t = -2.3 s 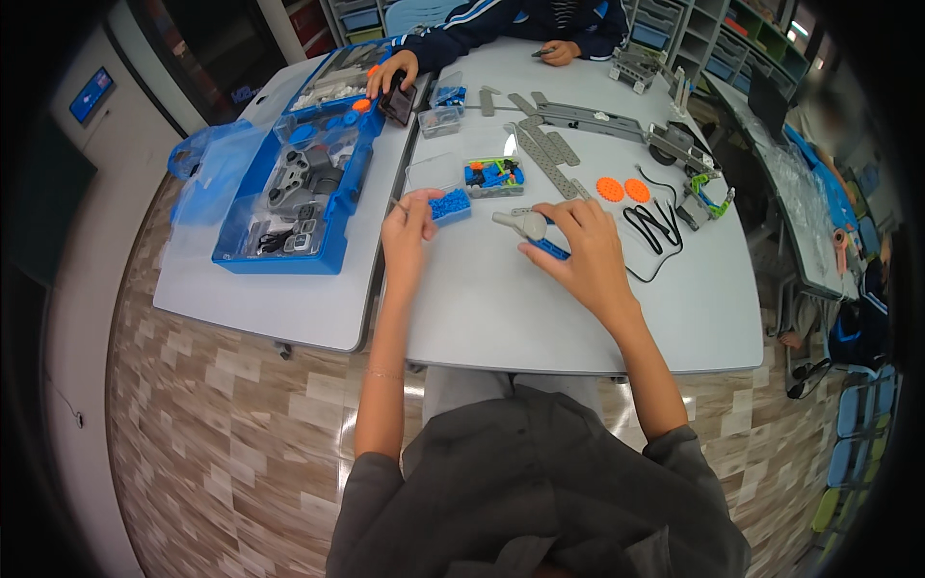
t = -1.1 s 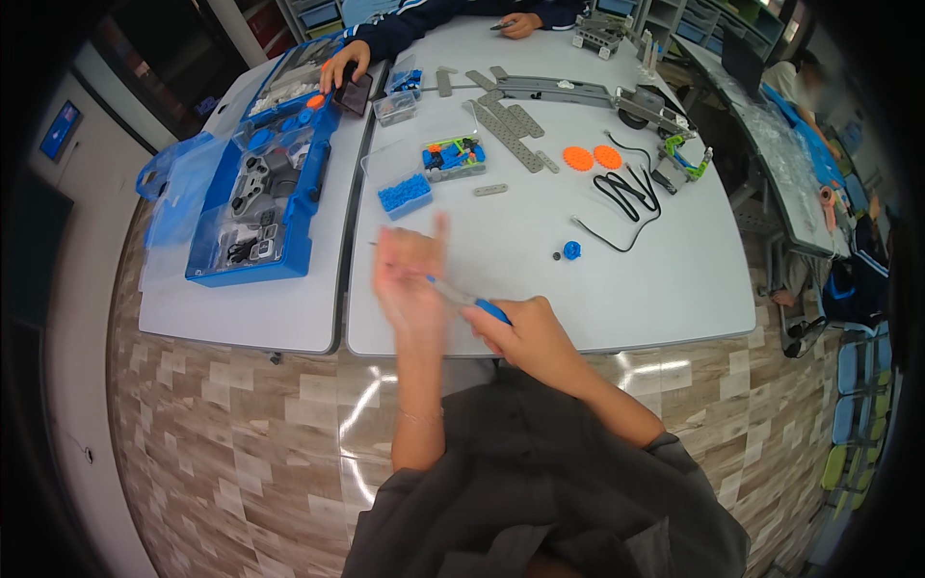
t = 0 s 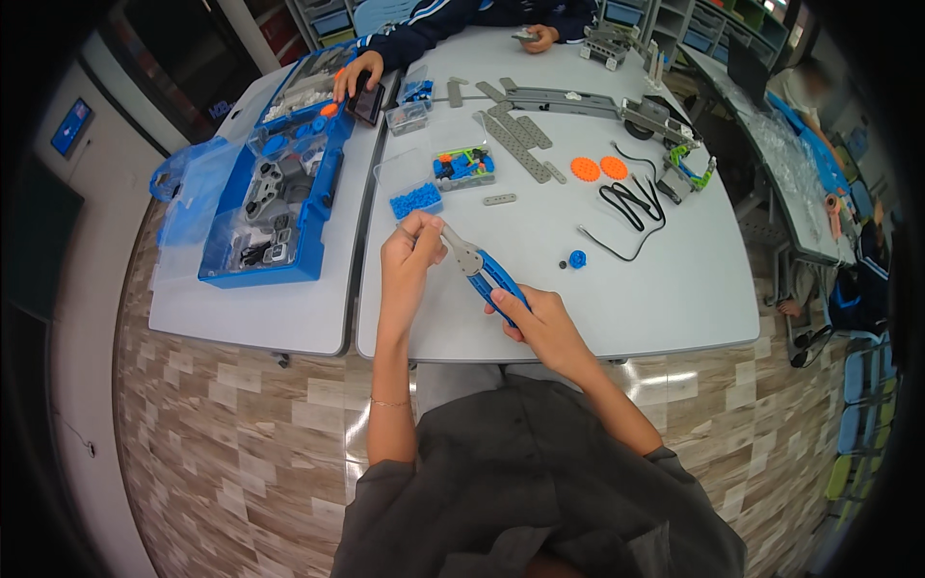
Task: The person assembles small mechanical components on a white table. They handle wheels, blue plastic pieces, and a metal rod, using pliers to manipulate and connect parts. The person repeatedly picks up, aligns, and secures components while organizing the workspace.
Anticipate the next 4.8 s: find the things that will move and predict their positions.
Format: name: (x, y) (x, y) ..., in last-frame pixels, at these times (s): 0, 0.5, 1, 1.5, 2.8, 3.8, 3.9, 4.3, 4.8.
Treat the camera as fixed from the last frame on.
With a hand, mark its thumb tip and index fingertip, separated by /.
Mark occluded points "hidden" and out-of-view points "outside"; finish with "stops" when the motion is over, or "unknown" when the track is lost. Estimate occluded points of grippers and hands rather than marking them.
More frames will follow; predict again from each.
gray pliers with blue handles: (478, 270) (512, 283) (597, 292) (536, 319) (593, 364) (513, 239) (498, 223) (505, 216) (560, 242)
thin metal rod: (406, 231) (439, 230) (474, 229) (472, 251) (341, 269) hidden hidden hidden hidden
left hand: (435, 218)/(442, 234) (411, 197)/(399, 203) (488, 223)/(518, 236) (477, 237)/(527, 236) (358, 258)/(361, 263) (468, 210)/(462, 201) (447, 225)/(453, 218) (453, 232)/(476, 222) (466, 124)/(476, 133)
right hand: (493, 293)/(496, 319) (533, 308)/(512, 301) (616, 316)/(585, 279) (535, 350)/(549, 294) (543, 332)/(568, 334) (490, 269)/(515, 270) (481, 254)/(506, 249) (495, 235)/(516, 224) (529, 257)/(550, 258)

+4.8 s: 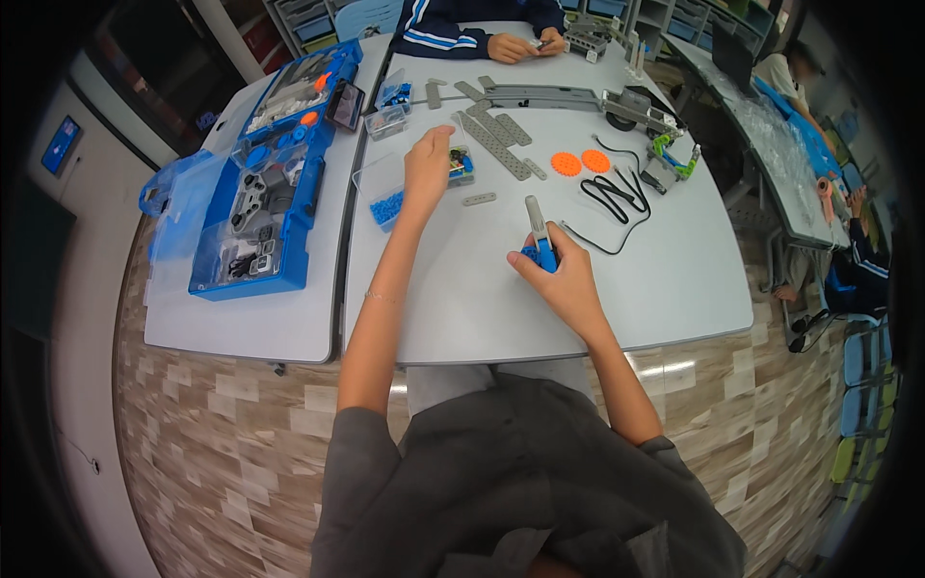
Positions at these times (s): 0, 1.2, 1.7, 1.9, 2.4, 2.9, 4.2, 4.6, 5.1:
gray pliers with blue handles: (541, 240) (512, 285) (507, 290) (510, 290) (510, 296) stops
small blue wheel: hidden hidden (344, 182) (355, 192) (381, 215) (427, 263) stops
left hand: (443, 126)/(454, 133) (492, 288)/(495, 278) (337, 181)/(333, 187) (296, 155)/(286, 148) (393, 231)/(385, 215) (330, 163)/(324, 156) (299, 141)/(303, 129) (302, 143)/(304, 127) (296, 148)/(280, 145)
right hand: (509, 257)/(532, 256) (494, 296)/(502, 265) (490, 306)/(498, 274) (493, 303)/(501, 273) (494, 304)/(501, 276) (502, 309)/(500, 277) (509, 315)/(503, 276) stops

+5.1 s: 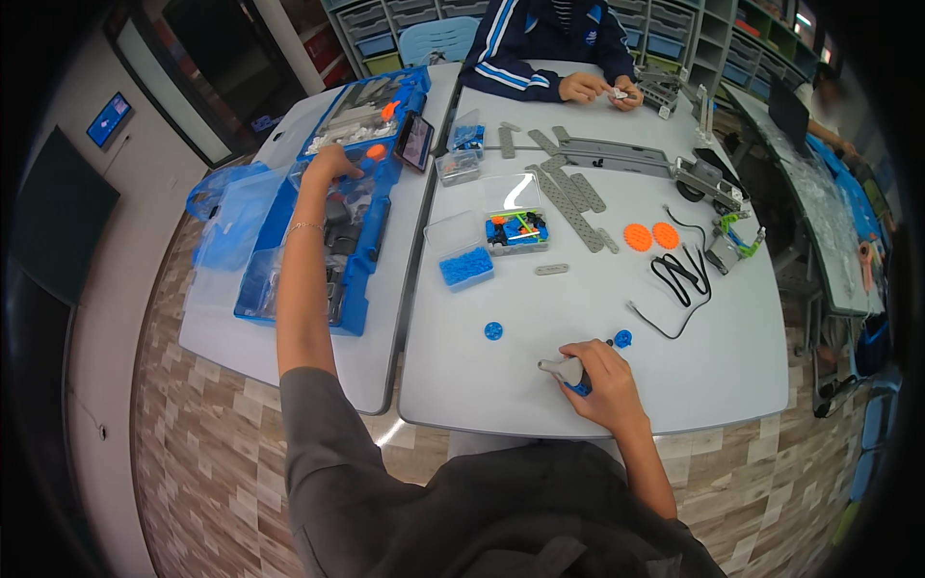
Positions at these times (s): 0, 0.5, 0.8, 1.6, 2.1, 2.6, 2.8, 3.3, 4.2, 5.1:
left hand: (358, 177)/(342, 171) (340, 173)/(336, 171) (340, 179)/(335, 171) (338, 173)/(327, 160) (342, 184)/(327, 163) (338, 187)/(325, 164) (337, 168)/(322, 153) (365, 160)/(348, 155) (364, 162)/(359, 156) (350, 168)/(347, 159)

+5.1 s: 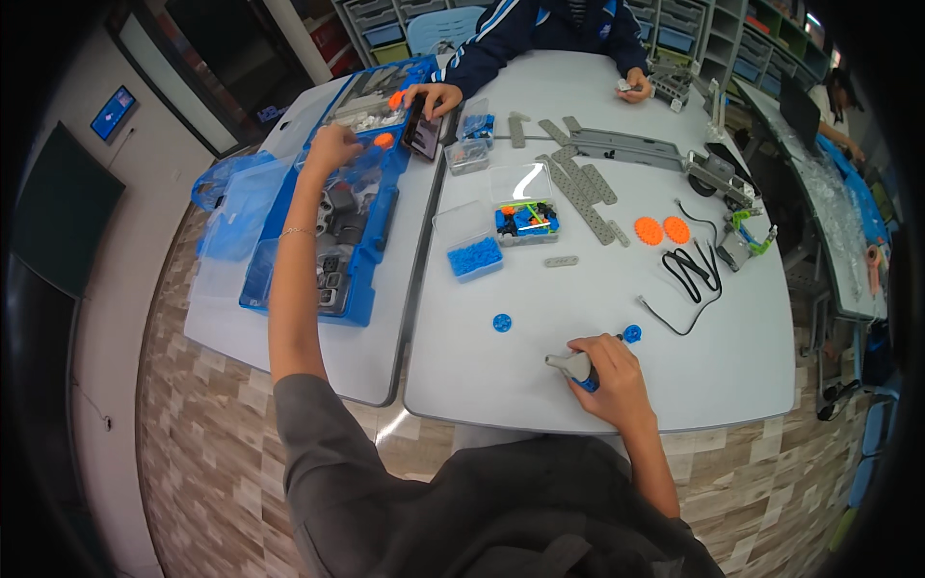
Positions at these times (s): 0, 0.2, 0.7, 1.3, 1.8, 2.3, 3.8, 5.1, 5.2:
gray pliers with blue handles: (578, 368) (579, 368) (578, 363) (576, 367) (663, 337) (664, 343) (635, 353) (602, 384) (601, 383)
small blue wheel with pins: (632, 334) (632, 334) (632, 334) (632, 334) (632, 334) (632, 334) (597, 351) (559, 374) (559, 373)
left hand: (357, 153)/(354, 144) (342, 166)/(338, 155) (344, 159)/(337, 147) (500, 332)/(500, 303) (545, 341)/(549, 316) (606, 333)/(605, 323) (595, 361)/(589, 334) (555, 382)/(562, 356) (556, 383)/(563, 357)
right hand: (571, 381)/(575, 347) (570, 381)/(574, 347) (571, 376)/(575, 341) (568, 378)/(573, 345) (648, 336)/(659, 319) (646, 338)/(663, 323) (605, 356)/(611, 337) (600, 398)/(602, 353) (600, 397)/(602, 352)

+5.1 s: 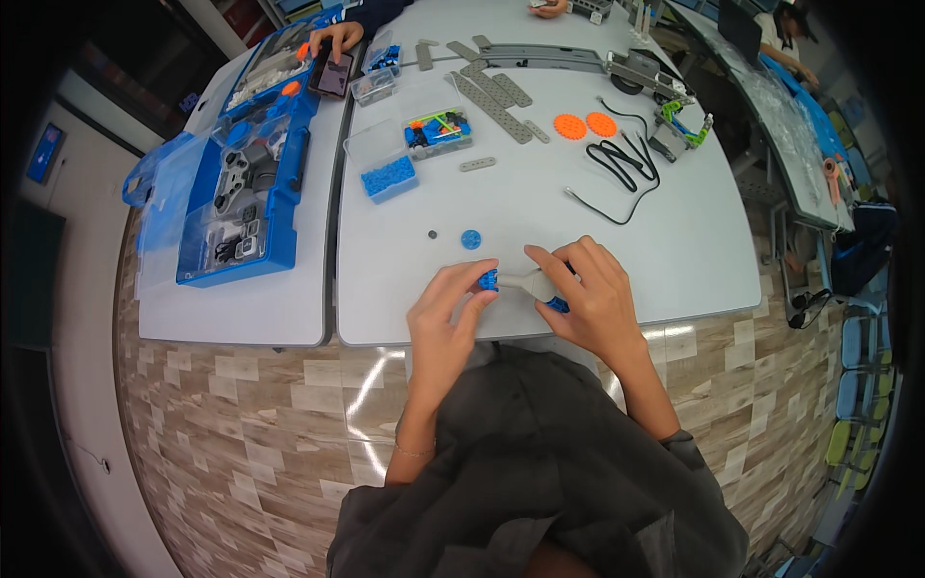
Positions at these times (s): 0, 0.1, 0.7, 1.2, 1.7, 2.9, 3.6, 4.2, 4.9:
gray pliers with blue handles: (541, 286) (539, 285) (539, 328) (528, 365) (533, 337) (512, 268) (522, 288) (524, 311) (559, 289)
small blue wheel with pins: (488, 279) (488, 278) (495, 311) (494, 324) (492, 307) (458, 267) (473, 291) (473, 301) (447, 282)
left hand: (488, 290)/(489, 260) (490, 291)/(491, 261) (498, 319)/(502, 291) (492, 332)/(506, 313) (485, 317)/(498, 293) (462, 277)/(461, 254) (482, 304)/(482, 280) (465, 307)/(476, 288) (445, 287)/(456, 261)
right hand: (543, 304)/(532, 251) (543, 303)/(532, 250) (515, 343)/(529, 325) (535, 352)/(558, 398) (512, 346)/(531, 341) (511, 286)/(513, 253) (524, 299)/(535, 276) (501, 323)/(528, 317) (526, 302)/(540, 312)

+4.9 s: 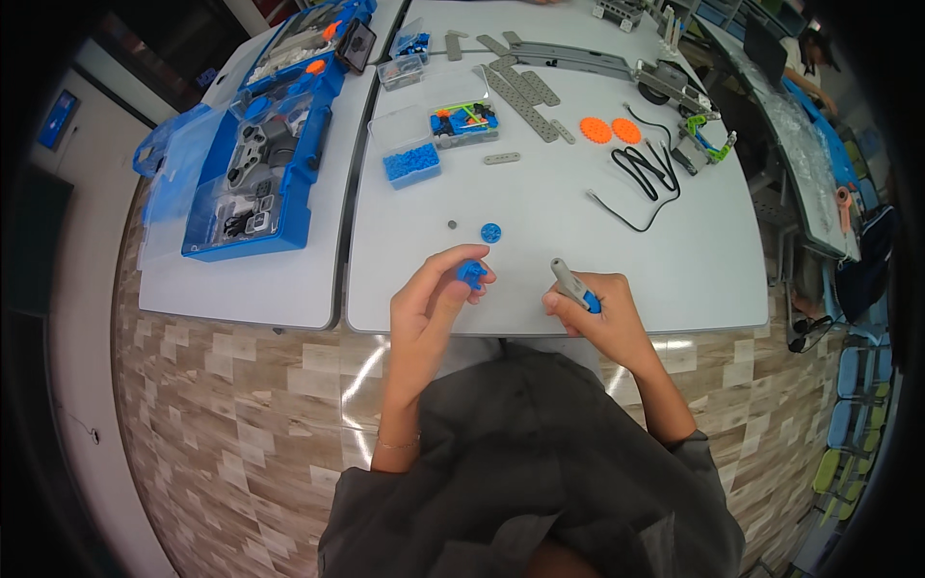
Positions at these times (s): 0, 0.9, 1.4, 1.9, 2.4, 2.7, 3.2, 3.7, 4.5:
gray pliers with blue handles: (577, 290) (552, 309) (558, 310) (534, 301) (521, 302) (517, 305) (518, 294) (517, 323) (563, 301)
small blue wheel with pins: (470, 273) (495, 295) (513, 307) (492, 293) (475, 284) (468, 296) (468, 291) (464, 309) (463, 276)
left hand: (467, 278)/(478, 252) (500, 302)/(498, 274) (513, 317)/(514, 288) (500, 307)/(498, 279) (483, 298)/(486, 271) (475, 310)/(483, 287) (475, 302)/(479, 279) (459, 320)/(474, 293) (462, 291)/(462, 254)
right hand: (543, 301)/(555, 312) (530, 314)/(545, 288) (535, 318)/(550, 284) (519, 311)/(544, 292) (513, 317)/(518, 274) (510, 321)/(508, 269) (508, 310)/(534, 260) (505, 339)/(528, 322) (564, 306)/(542, 316)

